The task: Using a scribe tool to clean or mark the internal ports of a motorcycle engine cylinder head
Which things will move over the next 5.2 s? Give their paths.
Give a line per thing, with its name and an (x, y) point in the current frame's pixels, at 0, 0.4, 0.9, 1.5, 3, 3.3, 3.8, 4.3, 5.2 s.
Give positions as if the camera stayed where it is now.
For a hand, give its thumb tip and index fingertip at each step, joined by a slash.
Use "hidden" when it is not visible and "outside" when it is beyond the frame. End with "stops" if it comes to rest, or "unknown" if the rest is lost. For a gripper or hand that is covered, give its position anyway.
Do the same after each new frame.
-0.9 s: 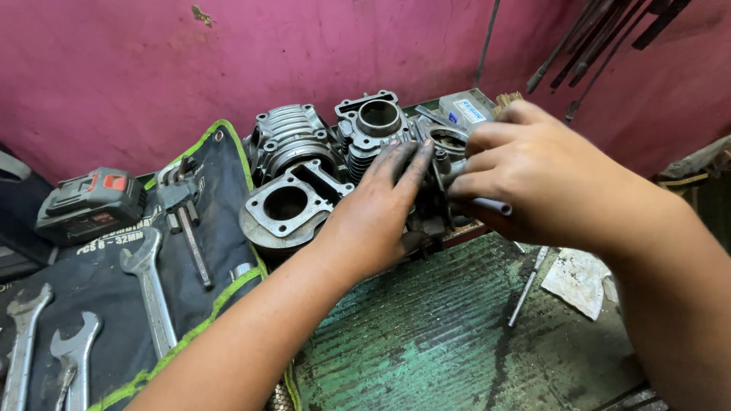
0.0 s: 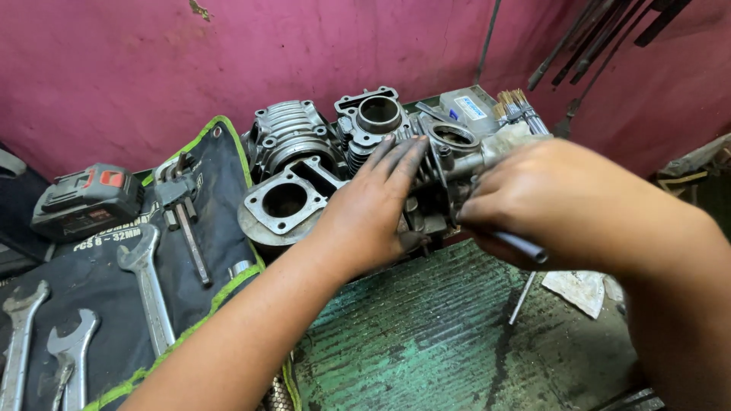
finned metal engine cylinder head: (432, 192) (418, 189) (415, 192) (419, 189) (440, 194) (442, 188) (432, 182) (441, 189) (451, 199)
thin steel scribe tool: (508, 240) (524, 230) (521, 223) (535, 176) (575, 183) (563, 191) (535, 194) (550, 192) (538, 161)
left hand: (420, 240)/(422, 139) (427, 231)/(397, 129) (431, 243)/(400, 153) (431, 229)/(406, 160) (449, 243)/(437, 146) (447, 243)/(431, 148) (428, 230)/(416, 138) (444, 241)/(426, 137) (449, 248)/(448, 145)
right hand: (482, 239)/(490, 238) (463, 222)/(449, 216) (458, 207)/(438, 190) (476, 194)/(462, 158) (506, 192)/(482, 166) (501, 200)/(477, 182) (480, 214)/(478, 208) (479, 212)/(462, 200) (467, 198)/(480, 200)

